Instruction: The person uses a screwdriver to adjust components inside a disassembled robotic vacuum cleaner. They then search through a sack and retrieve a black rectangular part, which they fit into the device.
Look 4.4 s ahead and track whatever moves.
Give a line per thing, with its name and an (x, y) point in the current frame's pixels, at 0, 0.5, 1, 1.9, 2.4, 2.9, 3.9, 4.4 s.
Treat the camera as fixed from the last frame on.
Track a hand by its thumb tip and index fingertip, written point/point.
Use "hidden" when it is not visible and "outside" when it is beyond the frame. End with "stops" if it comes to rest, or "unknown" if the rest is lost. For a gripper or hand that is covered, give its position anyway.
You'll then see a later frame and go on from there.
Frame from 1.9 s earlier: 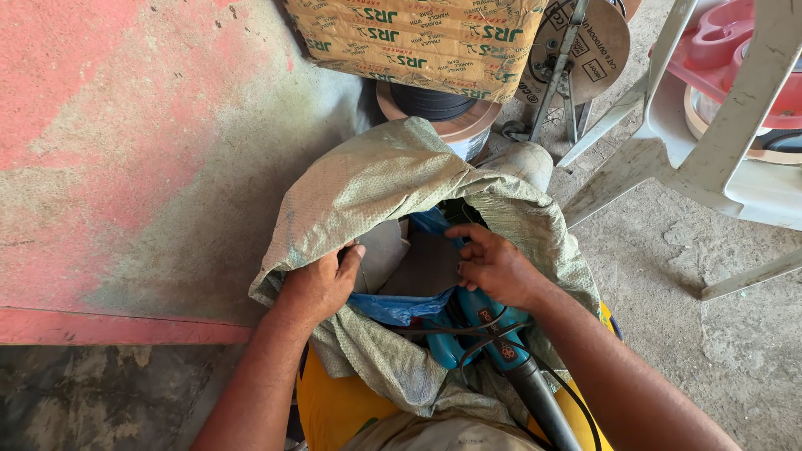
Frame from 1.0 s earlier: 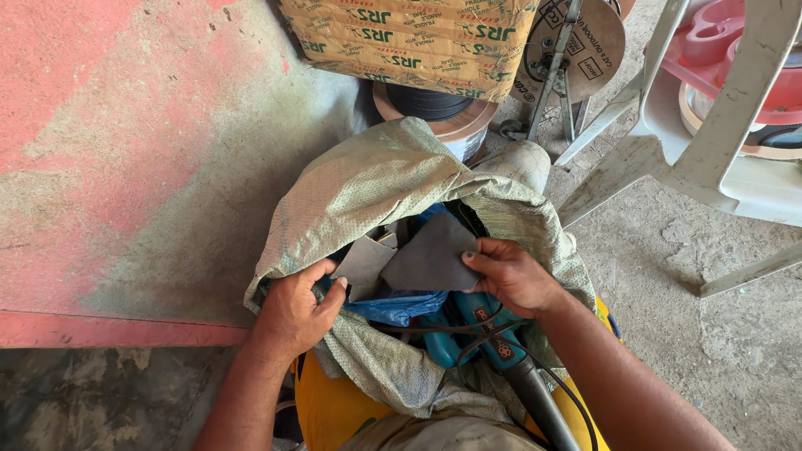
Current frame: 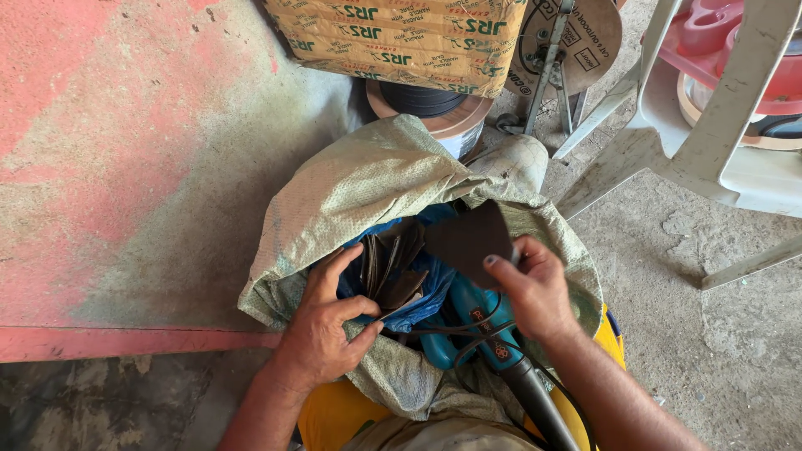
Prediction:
blue plastic bag: (411, 286) (407, 297) (389, 298) (395, 305) (370, 292) (336, 307) (397, 318) (388, 318)
bunch of sandpaper scraps: (392, 266) (413, 256) (420, 265) (419, 265) (425, 312) (416, 304) (367, 300) (346, 291)
left hand: (379, 330)/(371, 320) (421, 329)/(407, 286) (370, 276)/(344, 231) (370, 270)/(355, 233) (305, 350)/(326, 271) (328, 323)/(289, 228) (348, 306)/(318, 236) (336, 296)/(315, 257)
right hand: (492, 263)/(500, 258) (419, 287)/(456, 206) (453, 273)/(445, 231) (438, 289)/(449, 248) (466, 321)/(458, 278) (452, 309)/(439, 259) (452, 347)/(449, 311) (420, 317)/(418, 247)

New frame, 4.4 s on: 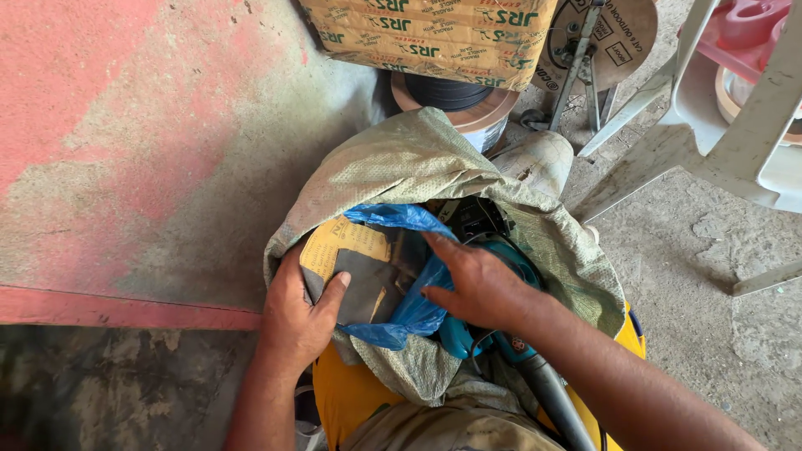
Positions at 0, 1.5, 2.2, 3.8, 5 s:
pale green woven sack: (432, 219) (432, 219) (432, 219) (373, 139) (341, 231)
blue plastic bag: (401, 282) (429, 289) (429, 271) hidden hidden
dark sandpaper sheet: hidden (515, 238) (539, 254) hidden (399, 108)
bunch of sandpaper scraps: (355, 269) (384, 279) hidden hidden hidden
left hand: (345, 274)/(323, 236) (356, 252)/(342, 227) (432, 313)/(394, 235) outside (319, 170)/(301, 138)
right hand: (426, 295)/(424, 227) (555, 258)/(548, 244) (555, 256)/(552, 243) unknown

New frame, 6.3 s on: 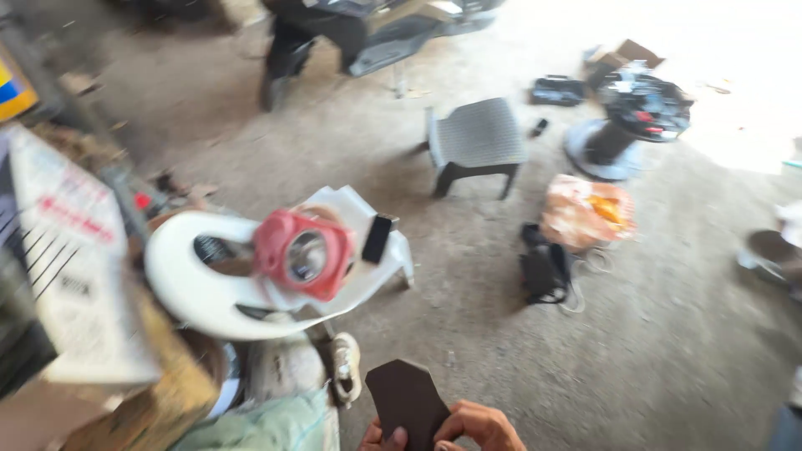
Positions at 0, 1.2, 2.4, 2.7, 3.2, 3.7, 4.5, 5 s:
dark sandpaper sheet: (407, 401) (593, 133) (645, 97) (641, 108) (635, 127) (661, 141) (627, 101) (599, 90)
left hand: (406, 424)/(403, 401) (582, 124)/(585, 133) (641, 81)/(624, 81) (638, 87)/(624, 86) (613, 109)/(598, 108) (546, 149)/(542, 152) (603, 86)/(606, 85) (591, 91)/(602, 84)
right hand: (439, 443)/(444, 437) (599, 147)/(591, 154) (642, 106)/(632, 107) (628, 120)/(620, 125) (640, 131)/(636, 134) (659, 143)/(659, 145) (624, 107)/(627, 106) (599, 96)/(599, 94)

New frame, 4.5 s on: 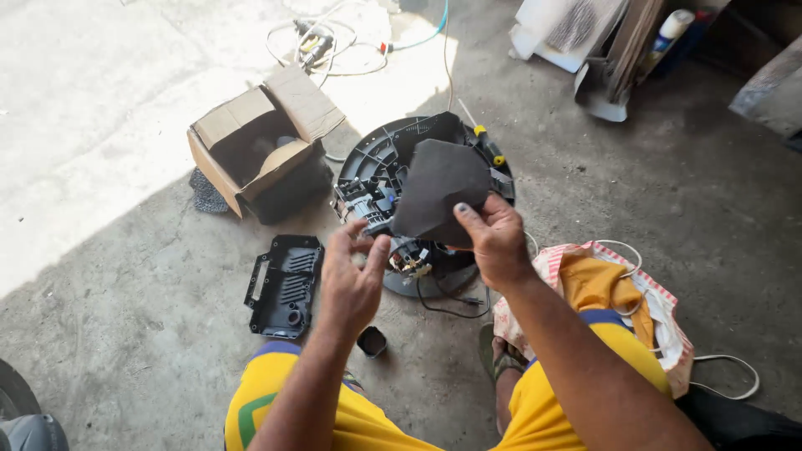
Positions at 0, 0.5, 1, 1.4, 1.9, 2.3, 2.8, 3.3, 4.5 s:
dark sandpaper sheet: (442, 193) (415, 263) (409, 289) (405, 277) (409, 272) (415, 269) (402, 282) (411, 272) (465, 221)
left hand: (390, 240)/(372, 224) (432, 300)/(397, 249) (419, 305)/(384, 243) (405, 289)/(388, 269) (394, 272)/(399, 271) (400, 265)/(406, 264) (390, 257)/(401, 263) (395, 265)/(406, 276) (390, 264)/(393, 275)
right hand: (461, 206)/(453, 197) (431, 267)/(414, 257) (424, 275)/(402, 256) (423, 278)/(412, 234) (418, 267)/(409, 254) (419, 258)/(409, 249) (413, 262)/(402, 253) (422, 246)/(418, 247) (454, 228)/(451, 222)

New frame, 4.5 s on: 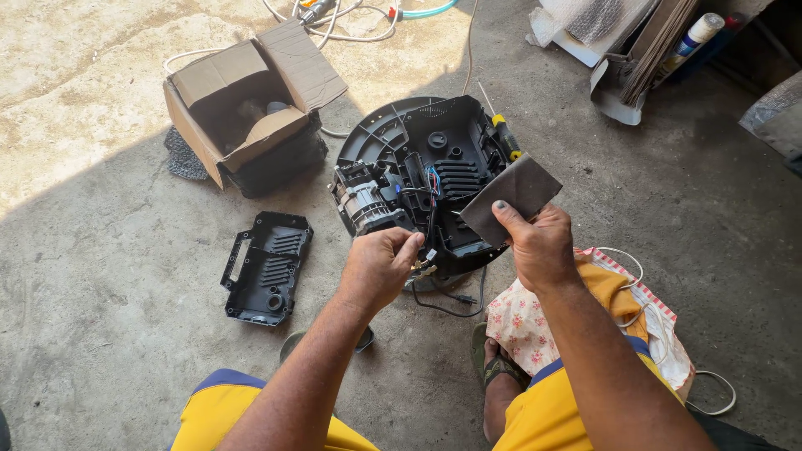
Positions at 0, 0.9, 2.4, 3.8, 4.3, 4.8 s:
dark sandpaper sheet: (511, 200) (436, 246) (436, 247) (439, 252) (447, 246) (467, 213)
left hand: (423, 237)/(421, 249) (413, 229)/(438, 232) (425, 240)/(434, 242) (428, 238)/(433, 243) (437, 220)/(443, 240) (447, 208)/(451, 222)
right hand: (497, 207)/(495, 200) (457, 260)/(439, 227) (456, 237)/(443, 232) (452, 245)/(447, 240) (454, 220)/(449, 237) (474, 208)/(463, 206)

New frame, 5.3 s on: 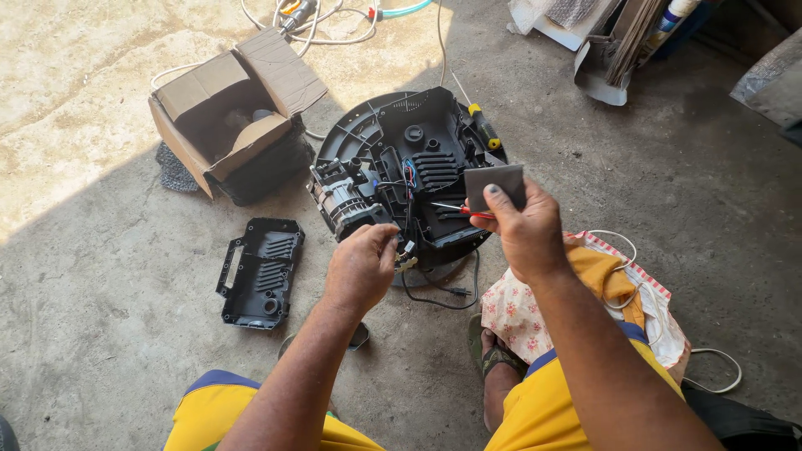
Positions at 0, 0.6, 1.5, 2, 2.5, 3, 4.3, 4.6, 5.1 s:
dark sandpaper sheet: (494, 188) (464, 212) (415, 233) (390, 235) (382, 249) (379, 256) (388, 238) (394, 224) (342, 232)
left hand: (396, 239)/(394, 227) (399, 267)/(394, 259) (376, 267)/(378, 260) (377, 264)/(380, 260) (376, 262)/(368, 257) (374, 262)/(366, 254) (373, 261)/(363, 252) (368, 266)/(359, 244) (341, 245)/(340, 240)
right hand: (492, 187)/(484, 181) (460, 214)/(457, 213) (417, 234)/(410, 224) (388, 246)/(380, 231) (388, 263)/(370, 244) (385, 264)/(367, 246) (387, 247)/(375, 231) (393, 229)/(394, 205) (389, 226)/(394, 208)

